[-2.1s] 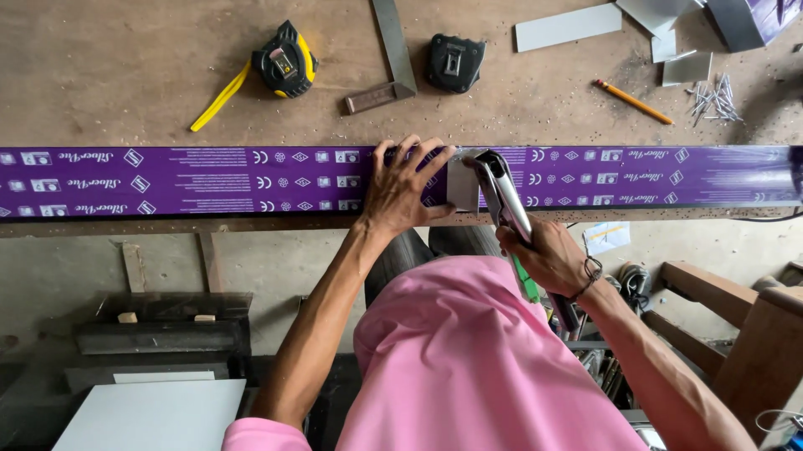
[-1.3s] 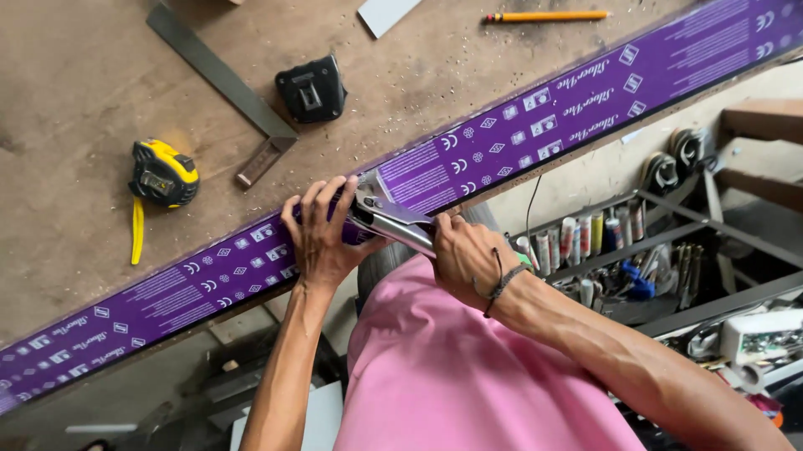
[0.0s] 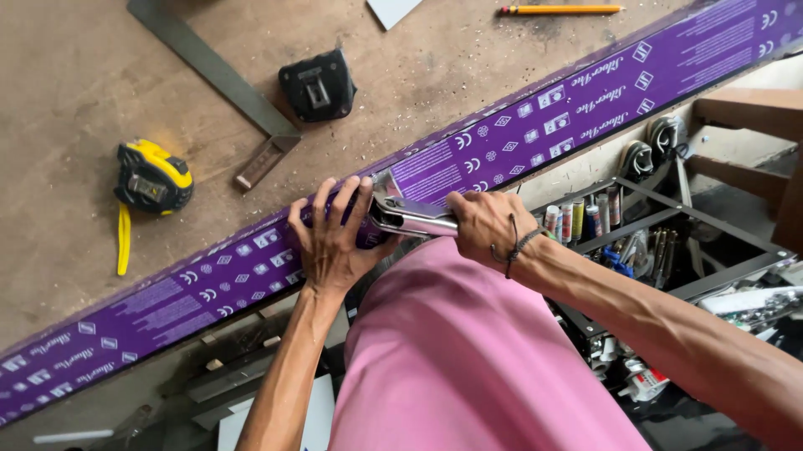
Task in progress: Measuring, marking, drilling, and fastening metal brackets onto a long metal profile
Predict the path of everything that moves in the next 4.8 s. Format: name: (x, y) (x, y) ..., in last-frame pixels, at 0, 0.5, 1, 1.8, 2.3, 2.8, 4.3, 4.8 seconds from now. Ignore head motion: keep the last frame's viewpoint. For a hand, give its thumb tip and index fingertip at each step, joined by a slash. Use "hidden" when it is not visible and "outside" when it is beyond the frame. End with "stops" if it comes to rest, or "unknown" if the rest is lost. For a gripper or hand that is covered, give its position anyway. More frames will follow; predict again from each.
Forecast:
hand rivet gun with green and black handles: (445, 223) (460, 223) (459, 211) (456, 200) (461, 182) (473, 195) (649, 77) (649, 77)
dark teal corded power drill: hidden hidden hidden hidden hidden outside outside (775, 82)
left hand: (401, 232)/(370, 181) (392, 235)/(366, 185) (391, 236)/(362, 184) (389, 239)/(360, 188) (391, 237)/(361, 183) (394, 239)/(358, 192) (405, 245)/(379, 180) (404, 241)/(373, 181)
right hand: (457, 232)/(460, 217) (486, 245)/(476, 219) (457, 227)/(466, 203) (459, 231)/(471, 210) (459, 212)/(475, 200) (499, 229)/(486, 209) outside unknown

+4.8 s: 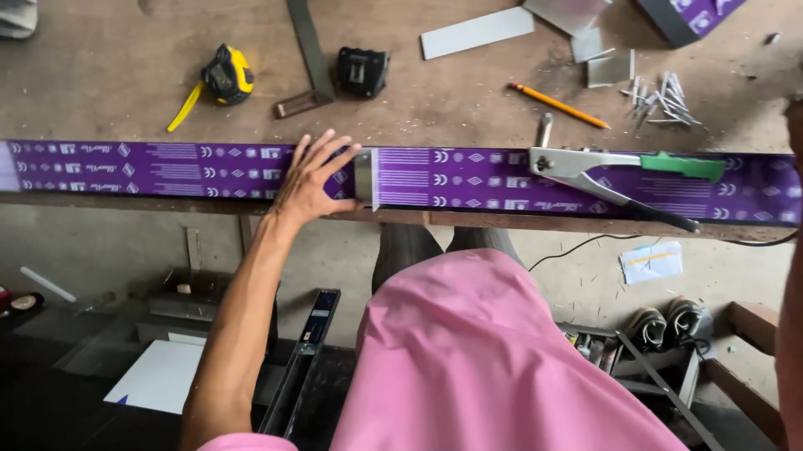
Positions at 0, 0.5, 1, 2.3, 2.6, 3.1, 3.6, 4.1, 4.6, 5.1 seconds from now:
dark teal corded power drill: (736, 257) (662, 388) (416, 358) (382, 295) (379, 297) (370, 280) (367, 271) (366, 270) (347, 246) (361, 256)
left hand: (362, 210)/(361, 146) (360, 210)/(359, 149) (364, 208)/(362, 148) (360, 206)/(360, 148) (359, 205)/(361, 148) (359, 201)/(359, 148) (358, 198)/(358, 147) stops

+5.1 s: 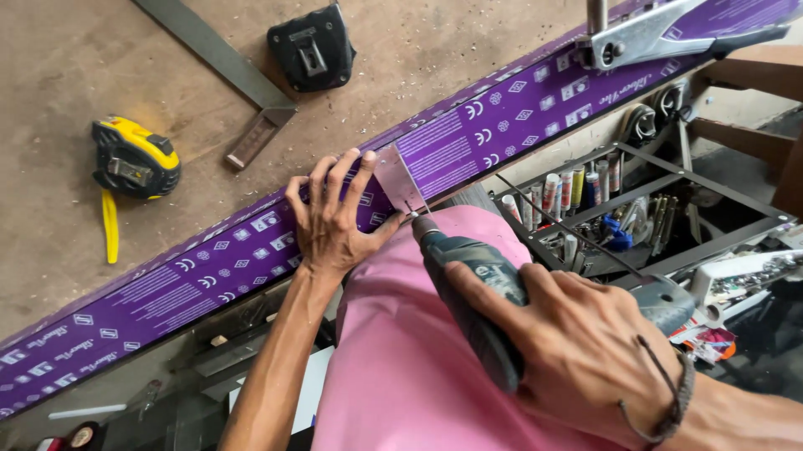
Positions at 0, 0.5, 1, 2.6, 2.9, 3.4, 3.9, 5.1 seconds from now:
hand rivet gun with green and black handles: (662, 31) (662, 31) (662, 31) (662, 31) (662, 31) (662, 31) (690, 6) (725, 80)
dark teal corded power drill: (477, 291) (482, 294) (480, 295) hidden outside outside outside outside
left hand: (403, 211)/(370, 154) (408, 208)/(373, 156) (407, 207)/(372, 156) (412, 216)/(376, 157) (413, 219)/(382, 155) (553, 72)/(567, 48) outside outside
right hand: (498, 345)/(451, 261) (505, 366)/(465, 259) (499, 366)/(462, 262) unknown

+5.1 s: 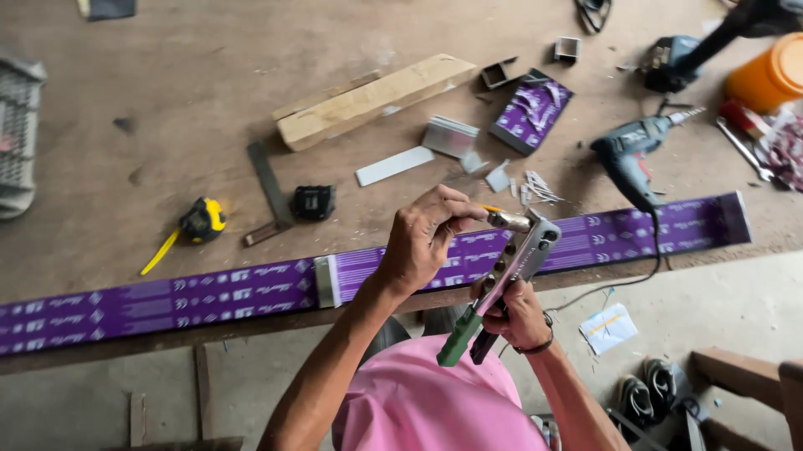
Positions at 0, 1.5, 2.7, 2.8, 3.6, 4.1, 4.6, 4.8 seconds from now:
hand rivet gun with green and black handles: (508, 273) (343, 331) (360, 343) (357, 351) (357, 360) (360, 358) (361, 352) (364, 351)
small silver blind rivet: (483, 217) (279, 268) hidden hidden hidden hidden hidden hidden
left hand: (474, 218)/(486, 216) (302, 324)/(266, 258) (319, 314)/(313, 261) (319, 317)/(314, 262) (323, 312)/(316, 261) (322, 307)/(314, 260) stops
right hand: (516, 283)/(488, 301) (312, 354)/(319, 367) (343, 362)/(361, 357) (343, 365)/(362, 356) (363, 366)/(369, 356) (367, 364)/(372, 356) (370, 351)/(372, 349) (371, 345)/(377, 341)

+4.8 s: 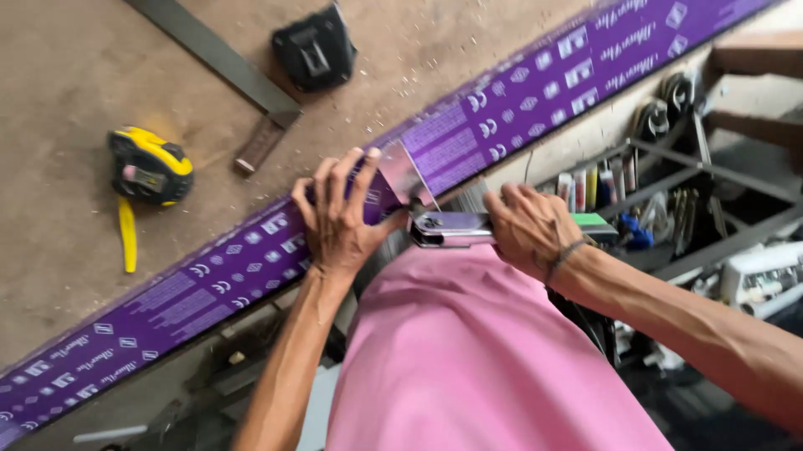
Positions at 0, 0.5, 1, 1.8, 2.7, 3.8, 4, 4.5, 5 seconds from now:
hand rivet gun with green and black handles: (487, 229) (492, 224) (484, 229) (486, 212) (501, 192) (633, 201) (720, 179) outside outside
left hand: (422, 213)/(377, 151) (419, 211)/(376, 151) (418, 188)/(396, 134) (424, 185)/(394, 137) (414, 195)/(388, 139) (434, 230)/(389, 141) (429, 217)/(397, 161) (449, 202)/(396, 134) (433, 202)/(397, 147)
right hand: (499, 222)/(501, 212) (529, 260)/(509, 208) (483, 245)/(497, 225) (503, 224)/(506, 201) (508, 203)/(513, 185) (627, 226)/(652, 229) (713, 193)/(740, 218) outside outside

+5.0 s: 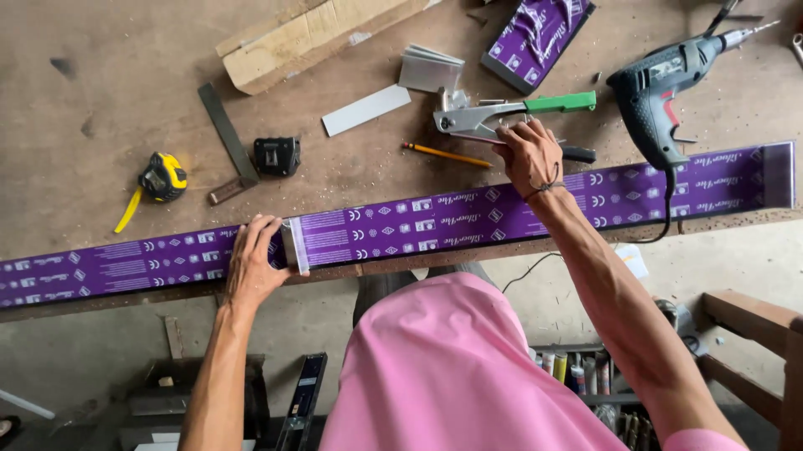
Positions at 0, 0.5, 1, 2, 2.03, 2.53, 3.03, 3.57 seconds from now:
short purple rectangular tube piece: (538, 38) (536, 37) (459, 41) (302, 233) (301, 233) (289, 237) (306, 232) (310, 232)
left hand: (300, 271)/(281, 221) (277, 200)/(283, 178) (253, 242)/(229, 216) (290, 292)/(271, 216) (291, 290)/(273, 218) (282, 280)/(272, 224) (279, 283)/(246, 211) (269, 281)/(250, 241)
right hand: (492, 148)/(498, 137) (543, 66)/(579, 18) (470, 65)/(497, 13) (309, 282)/(296, 208) (309, 280)/(292, 206) (295, 283)/(283, 211) (312, 264)/(300, 214) (288, 268)/(279, 242)

